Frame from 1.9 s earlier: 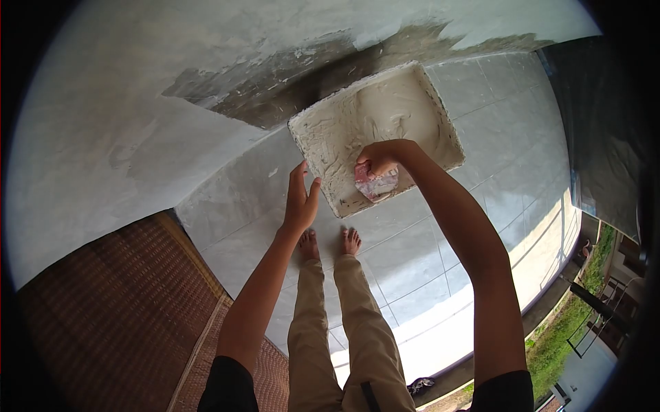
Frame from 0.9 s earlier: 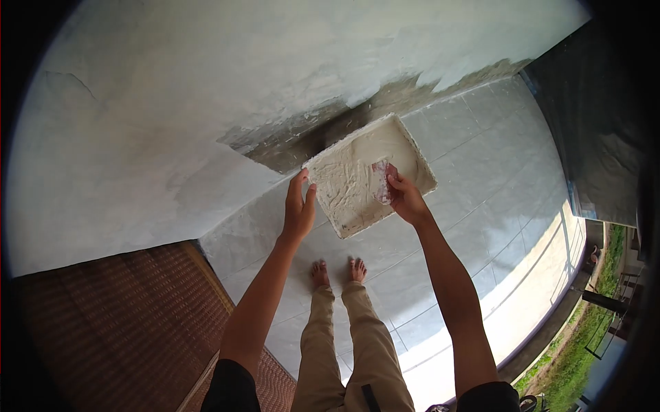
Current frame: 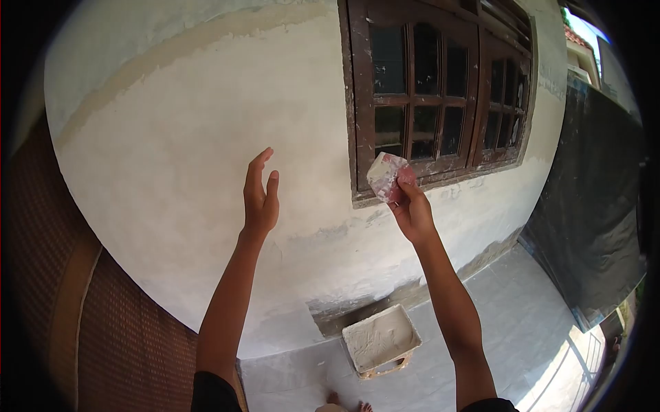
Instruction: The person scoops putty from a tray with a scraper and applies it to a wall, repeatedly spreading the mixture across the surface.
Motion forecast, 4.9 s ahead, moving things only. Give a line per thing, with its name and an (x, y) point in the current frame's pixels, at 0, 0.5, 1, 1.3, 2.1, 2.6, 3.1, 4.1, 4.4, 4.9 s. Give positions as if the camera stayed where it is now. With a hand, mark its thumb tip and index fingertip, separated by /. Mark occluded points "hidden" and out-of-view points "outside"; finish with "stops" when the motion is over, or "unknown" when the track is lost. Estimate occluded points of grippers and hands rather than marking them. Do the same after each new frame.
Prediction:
red putty-covered scraper: (390, 177) (354, 43) (324, 17) (326, 20) (323, 38) (335, 43) (351, 13) (367, 19) (358, 17) (353, 7)
left hand: (274, 171)/(270, 151) (223, 103)/(216, 82) (226, 99)/(216, 75) (229, 100)/(217, 76) unknown
right hand: (401, 179)/(394, 168) (365, 41)/(359, 34) (334, 28)/(327, 10) (330, 35)/(320, 17) (331, 52)/(318, 38) (345, 55)/(330, 44) (356, 9)/outside (367, 14)/(378, 4) (361, 12)/(371, 1) (355, 2)/outside

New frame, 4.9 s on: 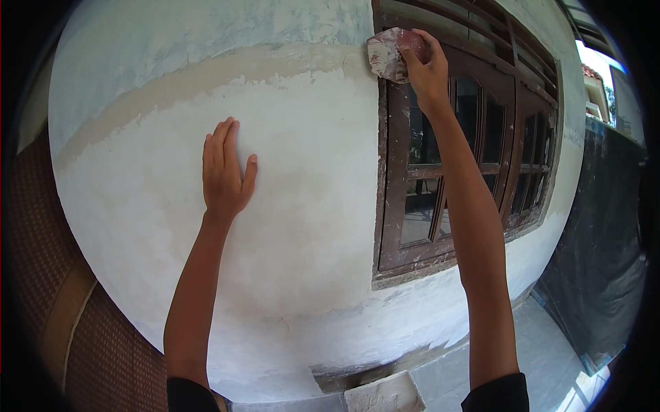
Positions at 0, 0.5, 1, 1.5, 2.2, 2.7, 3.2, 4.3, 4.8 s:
red putty-covered scraper: (395, 55) (387, 55) (373, 66) (386, 62) (377, 70) (393, 68) (400, 56) (369, 68) (392, 63)
right hand: (399, 49)/(408, 33) (395, 47)/(403, 31) (384, 56)/(389, 38) (393, 54)/(400, 38) (391, 59)/(395, 44) (401, 60)/(406, 46) (404, 48)/(411, 36) (380, 56)/(387, 41) (399, 54)/(405, 39)

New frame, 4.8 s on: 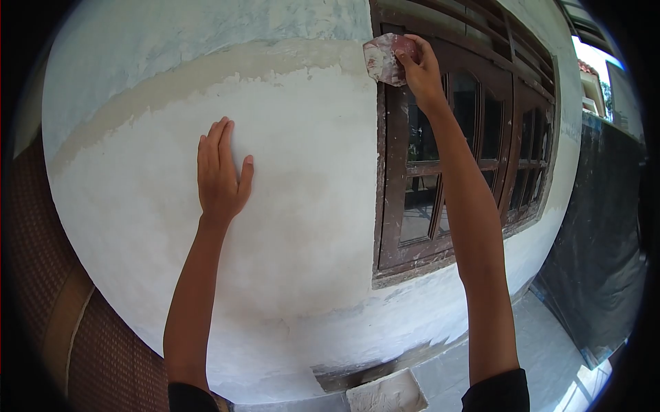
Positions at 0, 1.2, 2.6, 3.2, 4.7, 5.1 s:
red putty-covered scraper: (390, 59) (385, 61) (403, 64) (383, 65) (374, 48) (377, 51)
right hand: (397, 49)/(403, 35) (394, 54)/(401, 39) (406, 56)/(414, 44) (393, 58)/(401, 45) (387, 40)/(399, 25) (390, 43)/(401, 31)

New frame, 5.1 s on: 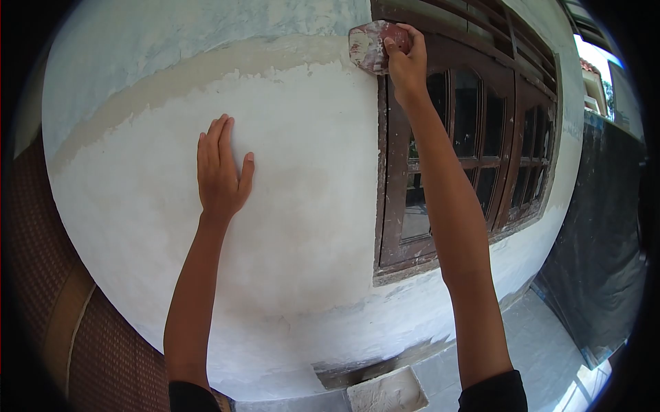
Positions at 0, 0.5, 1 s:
red putty-covered scraper: (377, 47) (394, 49) (381, 54)

